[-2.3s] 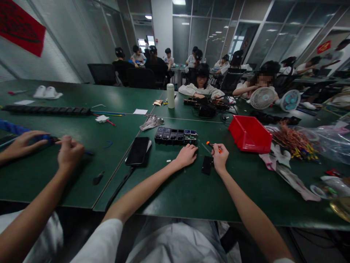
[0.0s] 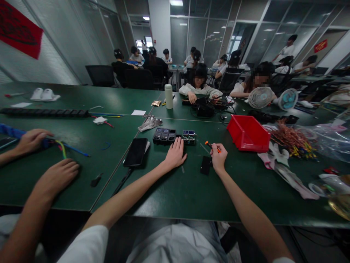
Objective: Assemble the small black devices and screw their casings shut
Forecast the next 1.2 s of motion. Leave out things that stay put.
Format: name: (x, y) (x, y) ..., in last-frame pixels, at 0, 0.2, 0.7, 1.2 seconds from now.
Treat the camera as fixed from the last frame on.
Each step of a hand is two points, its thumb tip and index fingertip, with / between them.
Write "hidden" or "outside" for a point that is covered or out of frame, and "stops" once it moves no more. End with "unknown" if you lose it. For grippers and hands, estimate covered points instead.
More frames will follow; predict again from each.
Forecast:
circuit board with small display: (186, 136) (186, 136) (185, 140) (187, 152)
left hand: (187, 154)/(184, 140) (187, 151)/(186, 137) (187, 156)/(187, 143) (190, 168)/(190, 154)

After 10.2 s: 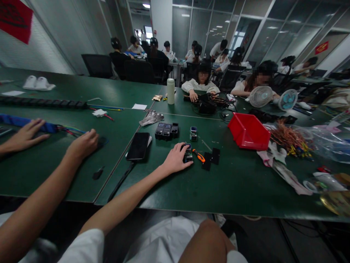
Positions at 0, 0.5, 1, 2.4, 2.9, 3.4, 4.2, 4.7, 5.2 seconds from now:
black plastic device casing: hidden hidden hidden (179, 152) (180, 151) (176, 145) (174, 147) (177, 149) (176, 151)
left hand: (192, 163)/(191, 146) (192, 163)/(191, 146) (191, 163)/(190, 146) (182, 151)/(182, 139) (182, 163)/(181, 140) (181, 152)/(176, 136) (174, 143)/(179, 141) (176, 142)/(182, 143) (176, 146)/(181, 145)

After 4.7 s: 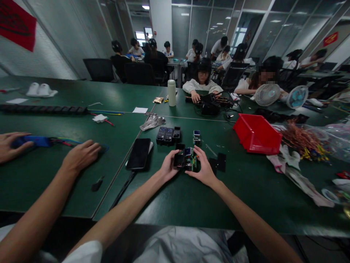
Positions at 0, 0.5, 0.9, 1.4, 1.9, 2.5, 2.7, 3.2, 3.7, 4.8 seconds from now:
left hand: (178, 151)/(184, 151) (178, 155)/(184, 153) (178, 155)/(183, 154) (181, 155)/(185, 151) (182, 156)/(185, 151) (183, 157)/(186, 153) (181, 155)/(185, 153) stops
right hand: (187, 173)/(193, 149) (184, 173)/(196, 149) (185, 172)/(195, 149) (185, 174)/(193, 152) (193, 161)/(192, 154) (193, 161)/(192, 154) (192, 162)/(192, 154) stops

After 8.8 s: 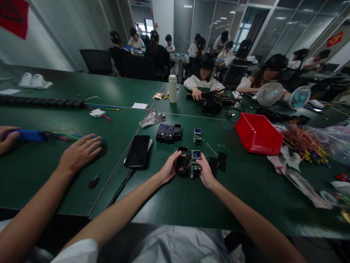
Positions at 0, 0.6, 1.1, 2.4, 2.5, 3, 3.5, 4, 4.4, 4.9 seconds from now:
left hand: (182, 153)/(186, 152) (182, 153)/(187, 152) (182, 153)/(186, 152) (184, 154)/(185, 149) (184, 155)/(185, 149) (187, 157)/(186, 149) stops

